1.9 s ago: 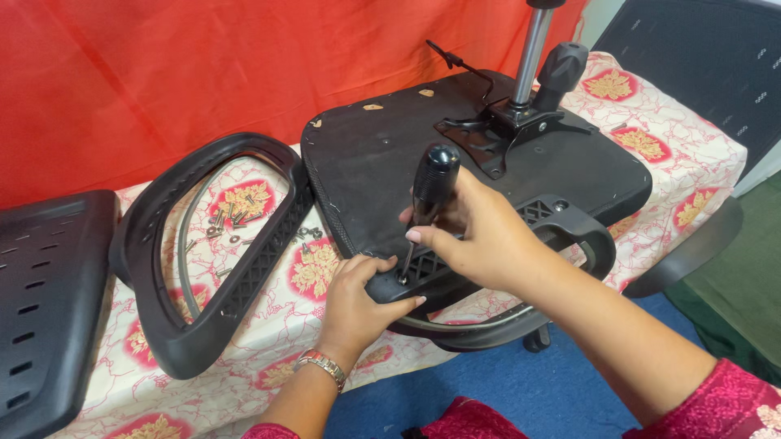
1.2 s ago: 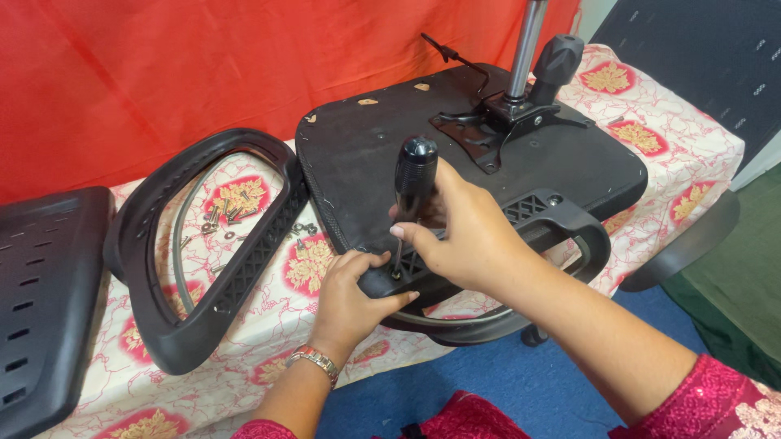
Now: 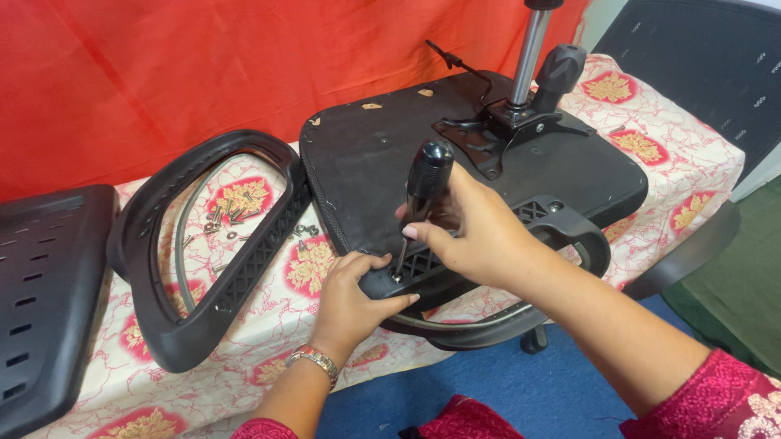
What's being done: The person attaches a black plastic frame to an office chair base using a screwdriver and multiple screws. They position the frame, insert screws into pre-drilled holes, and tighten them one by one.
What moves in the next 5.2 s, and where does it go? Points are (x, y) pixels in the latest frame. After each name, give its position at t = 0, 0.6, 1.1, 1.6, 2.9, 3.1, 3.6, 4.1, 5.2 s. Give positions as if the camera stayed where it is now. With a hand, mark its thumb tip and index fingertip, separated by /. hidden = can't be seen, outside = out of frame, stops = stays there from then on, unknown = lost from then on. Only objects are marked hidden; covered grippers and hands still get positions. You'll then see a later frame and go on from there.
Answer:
black-handled screwdriver: (419, 205) (416, 207) (423, 205) (421, 211) (437, 203) (430, 206) (492, 177) (484, 168) (439, 156)
silver mounting screw: (397, 278) (396, 279) (396, 279) (397, 278) (399, 278) (398, 279) (393, 286) (388, 293) (388, 293)
left hand: (412, 301)/(386, 266) (411, 302)/(386, 267) (411, 302)/(386, 265) (411, 300)/(386, 264) (413, 301)/(390, 265) (412, 302)/(390, 266) (399, 279)/(390, 259) (378, 270)/(373, 271) (268, 267)/(267, 257)
right hand: (409, 230)/(413, 190) (408, 232)/(409, 189) (412, 232)/(413, 186) (407, 240)/(410, 194) (415, 231)/(426, 197) (411, 236)/(417, 205) (463, 178)/(480, 176) (490, 160)/(488, 151) (412, 193)/(414, 175)

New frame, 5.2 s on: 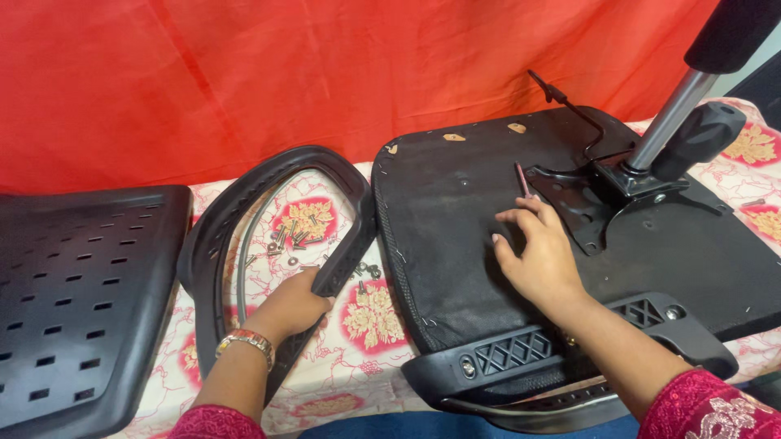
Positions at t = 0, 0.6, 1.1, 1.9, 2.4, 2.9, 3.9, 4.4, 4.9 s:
black-handled screwdriver: (528, 195) (517, 185) stops
black plastic loop armrest frame: (275, 268) (305, 237) (392, 225) (433, 238) (428, 238) (426, 238) (431, 242) stops
curved gray trim strip: (251, 228) (251, 228) (251, 228) (266, 206) (256, 219) (235, 195) (332, 188) (346, 187) (358, 197)
left hand: (331, 302)/(329, 289) (390, 261)/(382, 247) (482, 254)/(460, 221) (287, 201)/(282, 200) (242, 291)/(227, 289) (229, 260)/(223, 252) (323, 240)/(326, 239) (344, 236)/(347, 234) (360, 228)/(367, 230)
right hand: (499, 240)/(503, 219) (422, 220)/(430, 214) (454, 199)/(451, 213) (492, 210)/(500, 209) (482, 204)/(487, 209) stops

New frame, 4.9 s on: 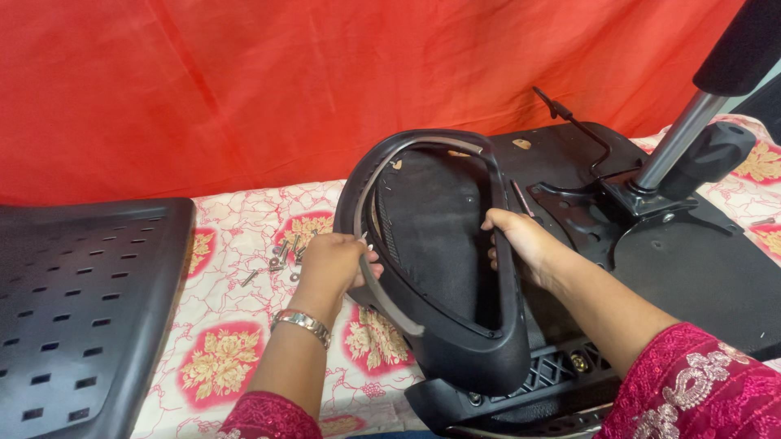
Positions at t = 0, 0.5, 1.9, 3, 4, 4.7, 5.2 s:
black plastic loop armrest frame: (434, 260) (433, 259) (463, 243) (480, 232) stops
curved gray trim strip: (360, 210) (371, 218) (381, 217) (407, 228) stops
left hand: (361, 242)/(368, 244) (384, 245)/(371, 249) (374, 219)/(350, 227) (400, 234)/(361, 240) (416, 233)/(362, 243) (478, 252)/(468, 256) (511, 267)/(491, 267)
right hand: (483, 222)/(489, 230) (484, 222)/(491, 231) (507, 203)/(518, 211) (459, 258)/(469, 281) (475, 262)/(474, 260) (524, 278)/(529, 280) (575, 285)/(563, 284)

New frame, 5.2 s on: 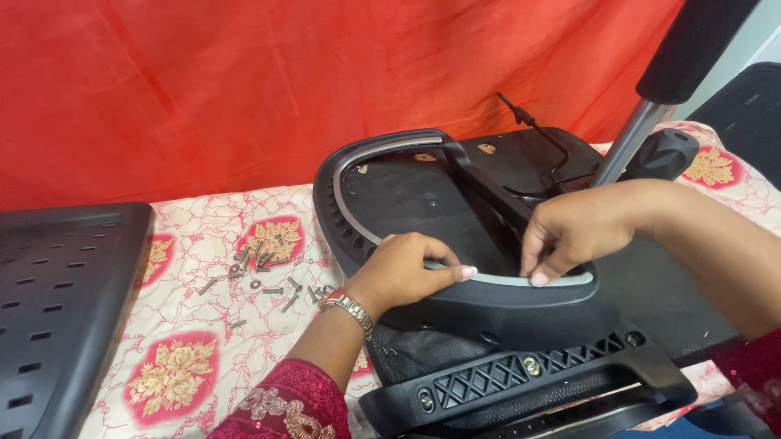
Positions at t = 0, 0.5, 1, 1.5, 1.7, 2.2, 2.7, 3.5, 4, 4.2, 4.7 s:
black plastic loop armrest frame: (448, 238) (450, 237) (462, 233) (469, 237) (471, 248) (460, 236) (467, 238) (472, 240) (476, 244) stops
curved gray trim strip: (369, 234) (372, 233) (383, 239) (392, 246) (394, 255) (376, 247) (375, 245) (381, 251) (386, 257) stops
left hand: (470, 274)/(453, 274) (473, 274)/(457, 275) (488, 268)/(471, 271) (389, 234)/(384, 210) (389, 251)/(354, 201) (364, 226)/(337, 201) (366, 227)/(344, 203) (343, 211)/(302, 194) (353, 218)/(335, 209) (352, 218)/(334, 211) (339, 195)/(343, 204)
right hand: (530, 292)/(522, 290) (589, 290)/(547, 289) (519, 283)/(540, 277) (487, 285)/(471, 280) (410, 264)/(417, 271) (381, 247)/(393, 256) (370, 241)/(385, 255) (393, 259)/(398, 269) (368, 243)/(372, 253) (368, 245)/(376, 251) (350, 223)/(353, 230)

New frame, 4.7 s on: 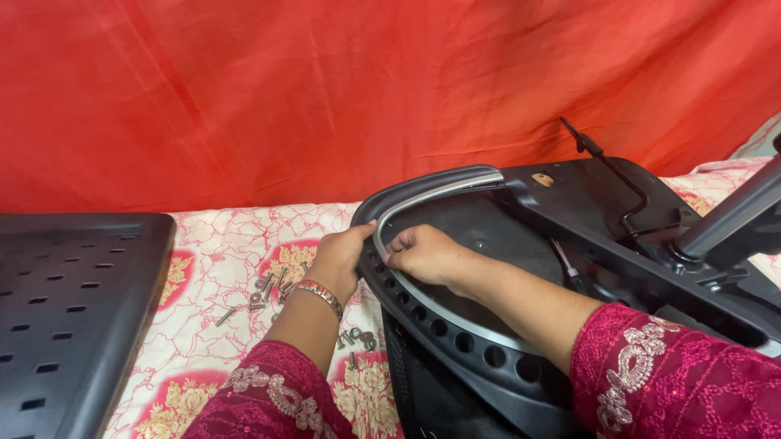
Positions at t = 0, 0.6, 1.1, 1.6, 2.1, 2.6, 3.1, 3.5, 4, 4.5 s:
black plastic loop armrest frame: (533, 295) (531, 300) (529, 300) (530, 300) (530, 300) (531, 304) (522, 284) (484, 171) (437, 185) (432, 244)
curved gray trim strip: (426, 301) (424, 304) (422, 305) (422, 304) (421, 303) (420, 302) (407, 288) (363, 224) (367, 207) (382, 218)
left hand: (372, 221)/(375, 230) (386, 212)/(386, 222) (385, 212)/(379, 223) (385, 214)/(382, 222) (385, 215)/(380, 223) (381, 216)/(373, 226) (343, 194)/(356, 221) (235, 150)/(303, 153) (235, 186)/(307, 193) (274, 246)/(318, 231)
right hand: (384, 258)/(386, 265) (419, 196)/(418, 208) (477, 170)/(457, 191) (500, 168)/(473, 190) (505, 169)/(468, 197) (561, 213)/(590, 196) (548, 207)/(572, 232) (538, 108)/(570, 81) (518, 187)/(537, 110) (540, 252)/(543, 209)

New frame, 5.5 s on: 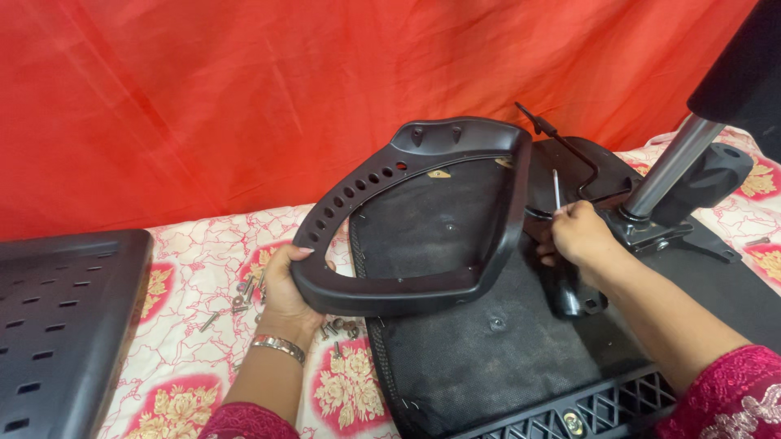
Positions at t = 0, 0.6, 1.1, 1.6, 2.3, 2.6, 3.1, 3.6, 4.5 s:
black-handled screwdriver: (563, 248) (538, 187) (449, 233) (446, 239) (460, 257) stops
black plastic loop armrest frame: (421, 219) (445, 232) (456, 237) (456, 237) (456, 237) (456, 237) (456, 237) (456, 237) (451, 228)
tiny metal screw: hidden hidden hidden hidden hidden (295, 271) (385, 230) (412, 236) (398, 254)
left hand: (303, 247)/(320, 242) (350, 250)/(365, 249) (292, 288)/(288, 282) (311, 297)/(310, 293) (302, 294)/(296, 297) (303, 274)/(298, 274) (380, 233)/(374, 225) (382, 237)/(375, 225) (352, 241)/(372, 252)
right hand: (553, 208)/(552, 219) (529, 185)/(541, 179) (433, 237)/(429, 231) (440, 249)/(436, 236) (446, 256)/(446, 242) (449, 254)/(445, 239) (397, 235)/(385, 243) (419, 235)/(412, 239) (402, 256)/(397, 261)

